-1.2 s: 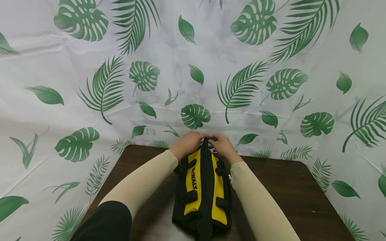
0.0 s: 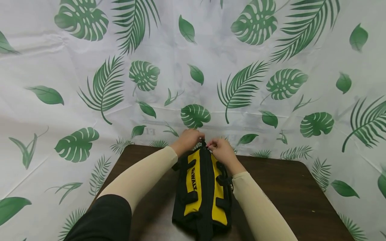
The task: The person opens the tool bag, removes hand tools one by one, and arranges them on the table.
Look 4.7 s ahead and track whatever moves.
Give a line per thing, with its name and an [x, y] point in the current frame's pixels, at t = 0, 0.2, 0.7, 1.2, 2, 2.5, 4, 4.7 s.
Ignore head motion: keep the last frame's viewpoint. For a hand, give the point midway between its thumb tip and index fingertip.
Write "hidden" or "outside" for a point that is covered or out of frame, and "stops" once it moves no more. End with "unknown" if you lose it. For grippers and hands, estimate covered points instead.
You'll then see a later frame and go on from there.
left hand: [205, 140] [205, 140] [205, 140] [205, 140] [205, 141] [208, 145] [189, 170] [182, 166]
right hand: [210, 147] [210, 151] [212, 168] [212, 190] [208, 240] [206, 200] [229, 176] [238, 178]

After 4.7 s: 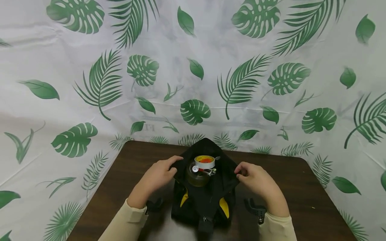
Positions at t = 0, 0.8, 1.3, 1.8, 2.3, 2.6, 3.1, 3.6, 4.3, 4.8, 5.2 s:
white tape roll with yellow core: [204, 162] [204, 162] [204, 162] [204, 162] [202, 161] [202, 162] [203, 159] [204, 156] [215, 149] [243, 148] [253, 156]
left hand: [182, 163] [183, 159] [185, 163] [191, 163] stops
right hand: [237, 175] [238, 170] [225, 164] [208, 152] [207, 158] [208, 164] [209, 162] [212, 160] [223, 158] [249, 156] [259, 162]

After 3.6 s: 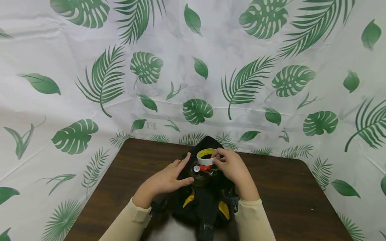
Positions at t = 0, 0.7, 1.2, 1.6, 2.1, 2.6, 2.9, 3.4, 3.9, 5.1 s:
white tape roll with yellow core: [207, 157] [219, 150] [247, 149] [255, 157] [253, 165] stops
right hand: [214, 160] [226, 158] [252, 158] [261, 163] [257, 171] [257, 171] [257, 170] [261, 167] [269, 165] [211, 151]

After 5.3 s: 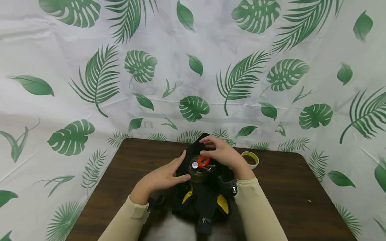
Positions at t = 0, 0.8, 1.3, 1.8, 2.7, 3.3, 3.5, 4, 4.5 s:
small orange tape roll: [203, 161] [203, 161] [203, 159] [206, 151] [253, 144] [271, 160] [269, 164] stops
right hand: [202, 147] [204, 158] [204, 159] [208, 150] [258, 147] [274, 161] [273, 164] stops

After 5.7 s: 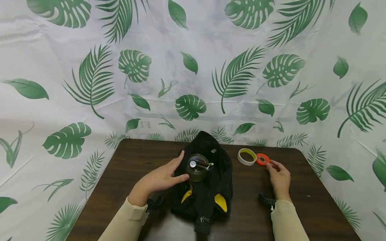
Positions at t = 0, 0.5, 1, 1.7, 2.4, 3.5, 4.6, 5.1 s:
blue and white glue stick: [193, 165] [193, 165] [193, 165] [193, 165] [194, 165] [193, 162] [229, 134] [254, 153]
right hand: [271, 161] [272, 159] [247, 144] [191, 148] [193, 162] [194, 161] [234, 138] [264, 149]

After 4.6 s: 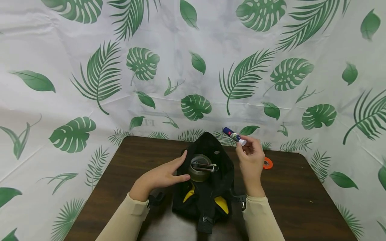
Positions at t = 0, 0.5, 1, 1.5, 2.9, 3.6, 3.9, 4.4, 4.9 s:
blue and white glue stick: [234, 136] [259, 156] [280, 161] [281, 168] [276, 164] [278, 166] stops
right hand: [240, 140] [269, 152] [285, 162] [286, 170] [281, 163] [252, 140] [218, 150] [211, 155] [213, 164]

